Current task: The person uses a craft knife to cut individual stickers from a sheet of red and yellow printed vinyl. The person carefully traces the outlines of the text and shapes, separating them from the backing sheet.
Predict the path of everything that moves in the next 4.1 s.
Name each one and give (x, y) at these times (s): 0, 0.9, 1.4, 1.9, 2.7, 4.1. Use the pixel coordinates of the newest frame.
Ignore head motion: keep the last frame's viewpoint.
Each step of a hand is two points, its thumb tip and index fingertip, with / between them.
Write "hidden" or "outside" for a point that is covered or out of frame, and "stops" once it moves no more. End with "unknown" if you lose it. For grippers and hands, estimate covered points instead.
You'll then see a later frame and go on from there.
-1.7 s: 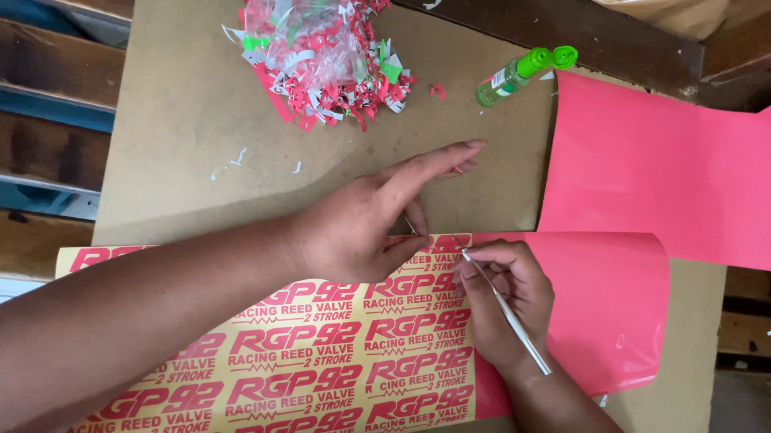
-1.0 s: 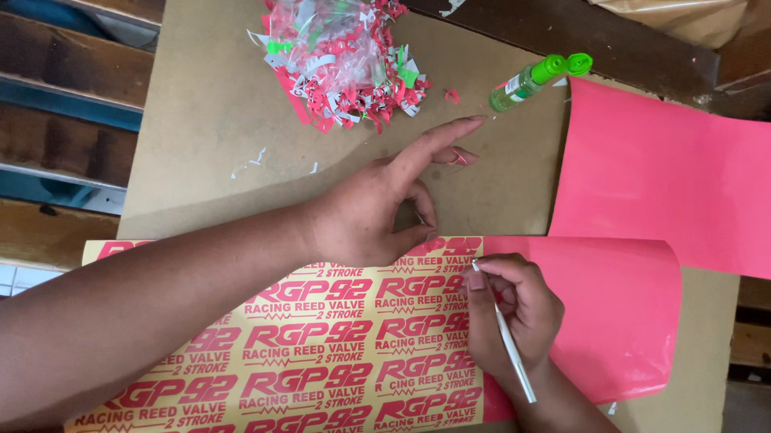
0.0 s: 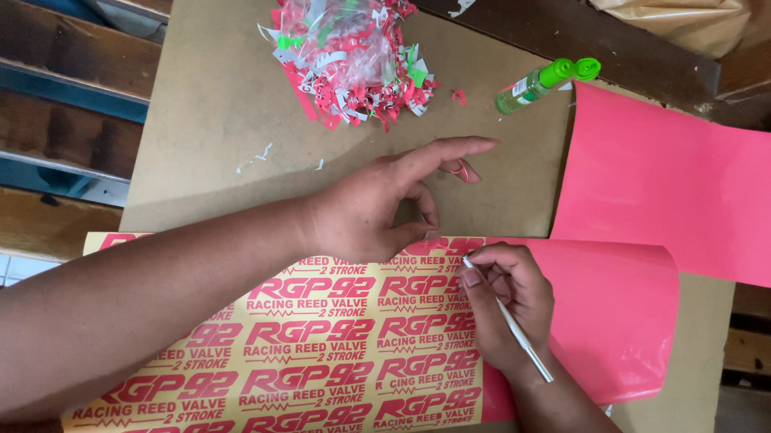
silver craft knife: (513, 325) (495, 314) (477, 320) (474, 315) (460, 313) (471, 325)
left hand: (422, 227)/(485, 148) (422, 232)/(486, 162) (412, 229)/(480, 159) (416, 232)/(480, 159) (420, 234)/(483, 166) (408, 81)/(439, 25)
right hand: (469, 271)/(473, 262) (466, 273)/(452, 261) (460, 284)/(444, 266) (455, 283)/(443, 267) (440, 282)/(438, 273) (453, 289)/(450, 281)

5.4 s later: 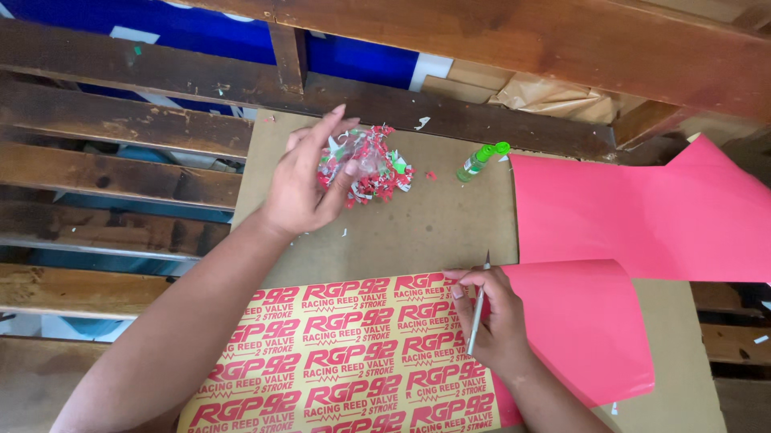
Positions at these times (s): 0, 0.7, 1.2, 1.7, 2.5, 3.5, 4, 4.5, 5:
left hand: (354, 164)/(340, 111) (352, 169)/(331, 123) (385, 196)/(393, 168) (390, 202)/(377, 140) (364, 172)/(364, 128) (330, 164)/(333, 118) (334, 167)/(341, 129) (352, 166)/(340, 123) (354, 156)/(333, 116)

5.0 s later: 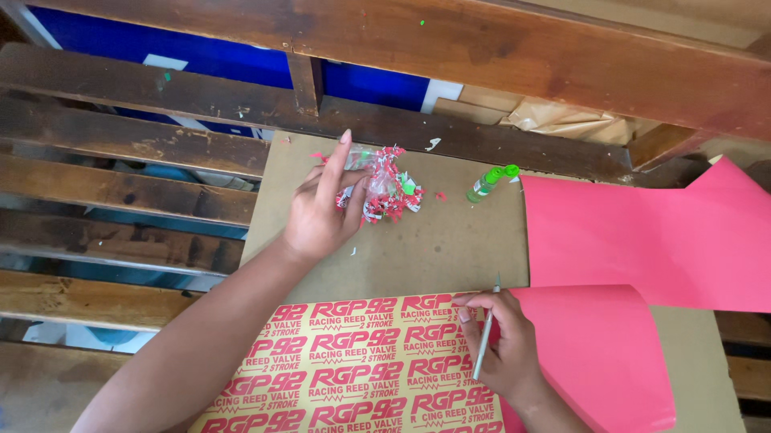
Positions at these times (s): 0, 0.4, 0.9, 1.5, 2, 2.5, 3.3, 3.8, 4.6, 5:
silver craft knife: (487, 328) (488, 329) (489, 328) (496, 330) (562, 324) (460, 310) (439, 305) (472, 305) (526, 329) (543, 317)
left hand: (364, 177)/(344, 141) (365, 183)/(337, 131) (347, 177)/(327, 134) (401, 227)/(365, 229) (397, 349)/(423, 273) (400, 355)/(397, 238) (399, 352)/(382, 266) (400, 353)/(387, 269) (395, 348)/(424, 304) (396, 346)/(420, 305)
right hand: (464, 312)/(462, 309) (464, 311)/(463, 308) (465, 312)/(463, 305) (475, 307)/(468, 309) (593, 317)/(527, 308) (426, 305)/(438, 285) (406, 292)/(416, 286) (450, 277)/(440, 280) (496, 304)/(487, 303) (530, 286)/(513, 283)

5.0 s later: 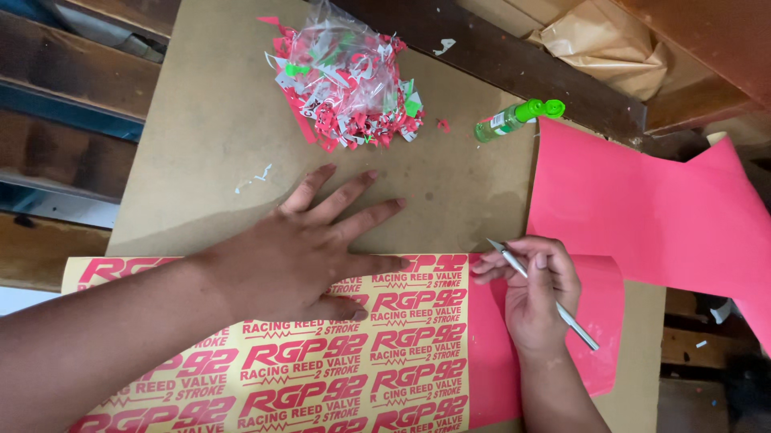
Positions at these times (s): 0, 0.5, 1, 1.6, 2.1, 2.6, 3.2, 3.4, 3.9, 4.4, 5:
silver craft knife: (545, 295) (533, 325) (515, 333) (436, 336) (441, 324) (443, 327) (448, 327) (446, 328) (441, 328) (460, 328) (449, 330)
left hand: (365, 316)/(401, 266) (367, 312)/(407, 264) (365, 315)/(412, 260) (363, 314)/(397, 252) (366, 317)/(402, 244) (365, 316)/(401, 246) (365, 316)/(401, 246) (364, 318)/(401, 245) (347, 311)/(387, 281) (356, 293)/(373, 274) (343, 301)/(398, 219)
right hand: (537, 257)/(514, 248) (493, 280)/(504, 281) (465, 298)/(481, 298) (389, 305)/(406, 307) (391, 298)/(408, 302) (389, 295)/(409, 306) (392, 296)/(411, 305) (391, 299)/(410, 305) (394, 300)/(408, 302) (413, 300)/(425, 298) (395, 297)/(415, 306)

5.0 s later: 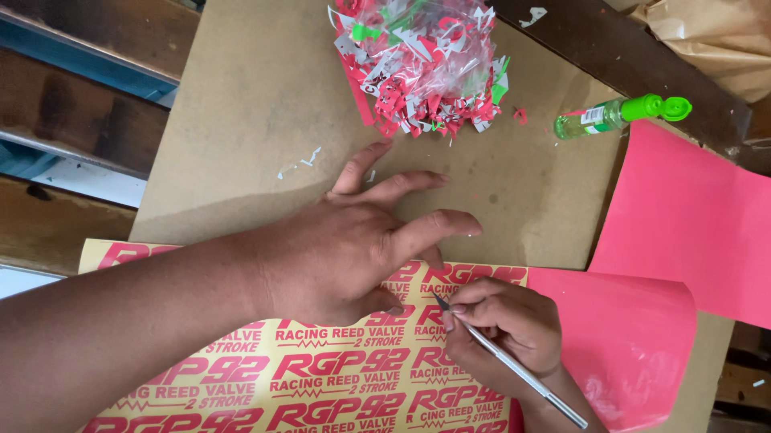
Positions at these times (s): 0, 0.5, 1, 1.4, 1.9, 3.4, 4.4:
left hand: (387, 309)/(467, 228) (388, 306)/(467, 227) (391, 317)/(455, 251) (396, 318)/(440, 271) (398, 317)/(436, 268) (397, 315)/(473, 211) (396, 314)/(476, 213)
right hand: (445, 311)/(469, 326) (442, 309)/(466, 322) (460, 314)/(478, 322) (458, 304)/(478, 316) (467, 311)/(484, 317) (446, 298)/(467, 310) (446, 296)/(471, 311)

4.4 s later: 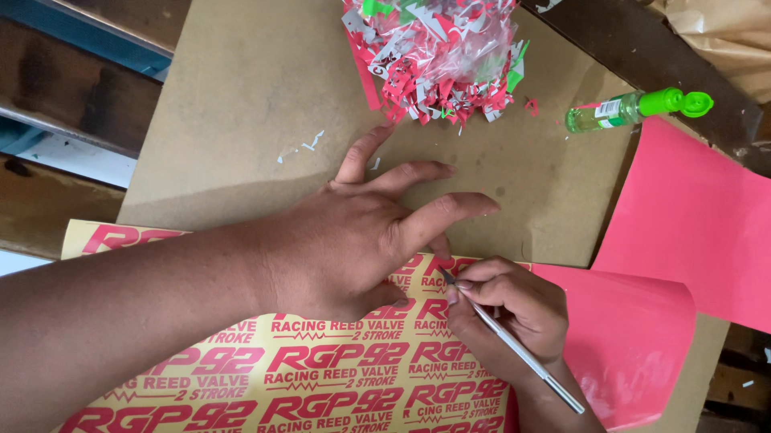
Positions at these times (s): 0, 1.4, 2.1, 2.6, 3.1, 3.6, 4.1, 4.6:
left hand: (395, 306)/(485, 205) (398, 307)/(486, 204) (394, 304)/(487, 202) (397, 303)/(485, 200) (397, 306)/(485, 200) (395, 305)/(486, 201) (395, 305)/(486, 203) (401, 292)/(494, 218)
right hand: (447, 289)/(473, 306) (456, 288)/(479, 310) (456, 290)/(483, 312) (457, 290)/(484, 309) (465, 296)/(489, 309) (457, 293)/(487, 310) (455, 291)/(483, 309) (450, 292)/(475, 309)

